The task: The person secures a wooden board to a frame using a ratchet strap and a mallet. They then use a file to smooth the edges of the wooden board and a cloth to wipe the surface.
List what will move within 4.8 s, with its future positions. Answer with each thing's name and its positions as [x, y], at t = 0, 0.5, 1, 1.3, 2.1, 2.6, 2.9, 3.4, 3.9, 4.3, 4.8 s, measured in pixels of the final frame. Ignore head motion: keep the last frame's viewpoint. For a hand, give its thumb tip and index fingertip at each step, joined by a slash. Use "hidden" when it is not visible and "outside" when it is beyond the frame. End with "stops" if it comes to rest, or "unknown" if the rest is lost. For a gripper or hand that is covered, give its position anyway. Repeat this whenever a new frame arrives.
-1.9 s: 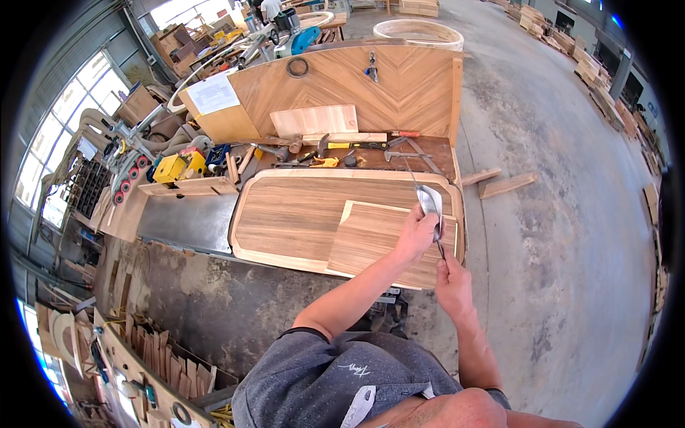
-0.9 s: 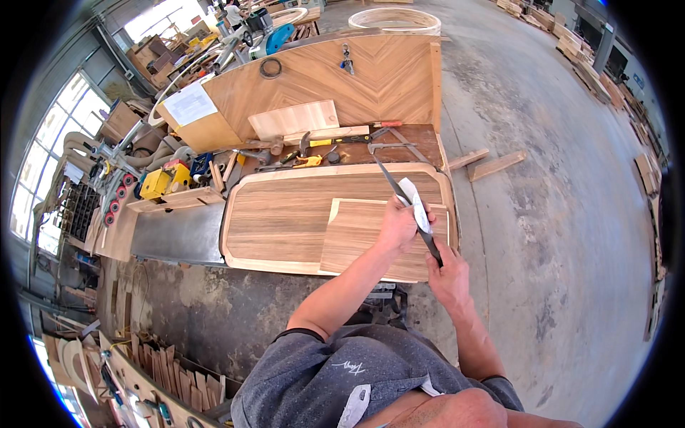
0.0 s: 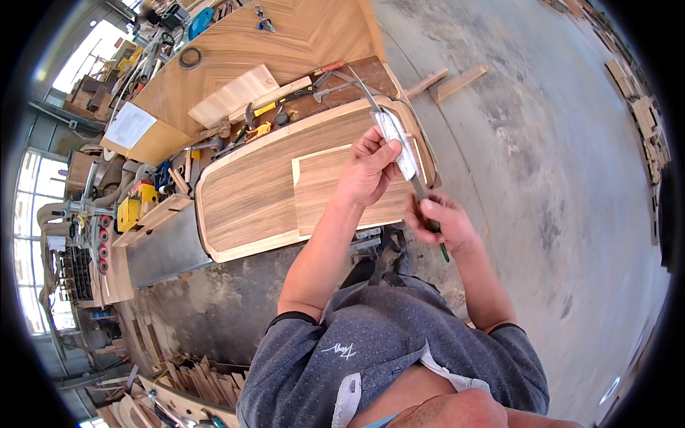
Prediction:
metal file with green handle: [408, 171] [406, 179] [426, 215] [452, 234] [442, 174] [434, 131] [419, 119] [422, 126] [422, 134] [423, 119] [425, 123]
white sandpaper sheet: [397, 143] [394, 157] [424, 200] [454, 218] [446, 161] [431, 111] [416, 101] [420, 110] [420, 118] [418, 102] [422, 106]
small wooden panel with pale edging: [349, 187] [349, 187] [349, 187] [349, 187] [337, 156] [347, 125] stops
left hand: [394, 142]/[397, 134] [404, 153]/[400, 149] [434, 200]/[431, 197] [395, 240]/[403, 199] [351, 120]/[364, 100] [383, 112]/[372, 100] [385, 110]/[377, 96] [385, 111]/[374, 101] [383, 112]/[373, 102] [386, 111]/[377, 102] [389, 108]/[380, 99]
right hand: [421, 202]/[405, 204] [424, 198]/[409, 181] [437, 224]/[428, 215] [455, 242]/[450, 232] [444, 189]/[441, 177] [437, 134]/[436, 126] [417, 120]/[420, 113] [422, 130]/[423, 125] [422, 130]/[422, 126] [424, 126]/[422, 120] [426, 132]/[425, 125]

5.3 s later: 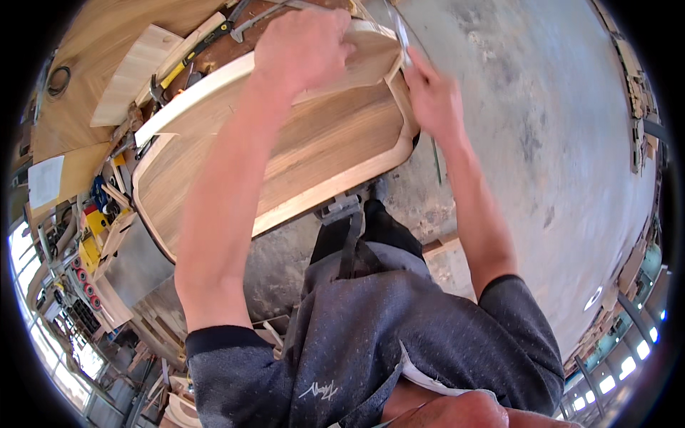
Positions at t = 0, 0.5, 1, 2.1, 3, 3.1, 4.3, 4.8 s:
metal file with green handle: [409, 60] [412, 71] [412, 81] [379, 57] [382, 35] [382, 36] [398, 47] [391, 39]
white sandpaper sheet: [401, 34] [404, 46] [405, 55] [365, 28] [366, 10] [367, 12] [388, 20] [382, 12]
small wooden panel with pale edging: [280, 79] [280, 79] [280, 83] [264, 91] [264, 91] [264, 91] [270, 89] [267, 85]
left hand: [348, 47]/[328, 35] [346, 48]/[328, 35] [343, 49]/[324, 37] [330, 58]/[308, 46] [334, 55]/[321, 45] [333, 55]/[320, 44] [332, 56]/[313, 43] [331, 51]/[309, 42]
right hand: [411, 69]/[409, 52] [411, 68]/[410, 51] [411, 76]/[408, 62] [381, 65]/[373, 41] [382, 60]/[381, 48] [380, 54]/[379, 41] [399, 55]/[396, 39] [389, 51]/[384, 34]

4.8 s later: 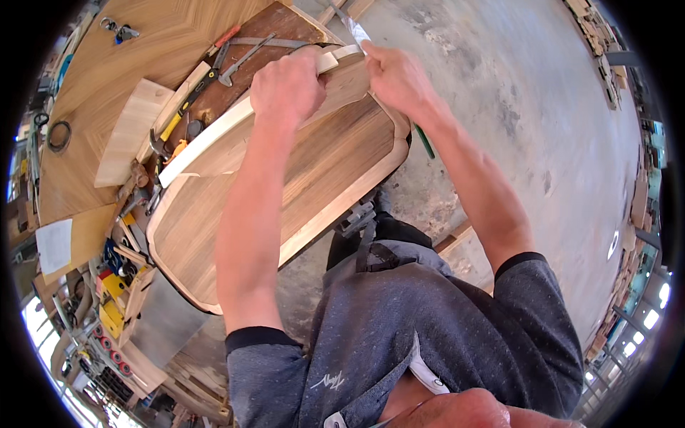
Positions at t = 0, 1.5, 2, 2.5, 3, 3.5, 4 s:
metal file with green handle: [370, 55] [360, 51] [368, 56] [405, 71] [379, 76] [373, 78] [372, 69]
white sandpaper sheet: [359, 34] [347, 32] [357, 34] [398, 51] [374, 55] [367, 60] [364, 52]
small wooden panel with pale edging: [273, 116] [268, 113] [270, 114] [290, 106] [306, 93] [309, 79] [296, 92]
left hand: [324, 75]/[303, 71] [323, 75]/[303, 70] [321, 76]/[300, 71] [317, 78]/[293, 72] [307, 73]/[289, 63] [322, 81]/[302, 72] [330, 88]/[309, 78]
right hand: [372, 65]/[363, 52] [365, 63]/[354, 51] [368, 65]/[359, 56] [403, 72]/[397, 64] [386, 78]/[372, 67] [377, 84]/[369, 68] [378, 78]/[370, 64]

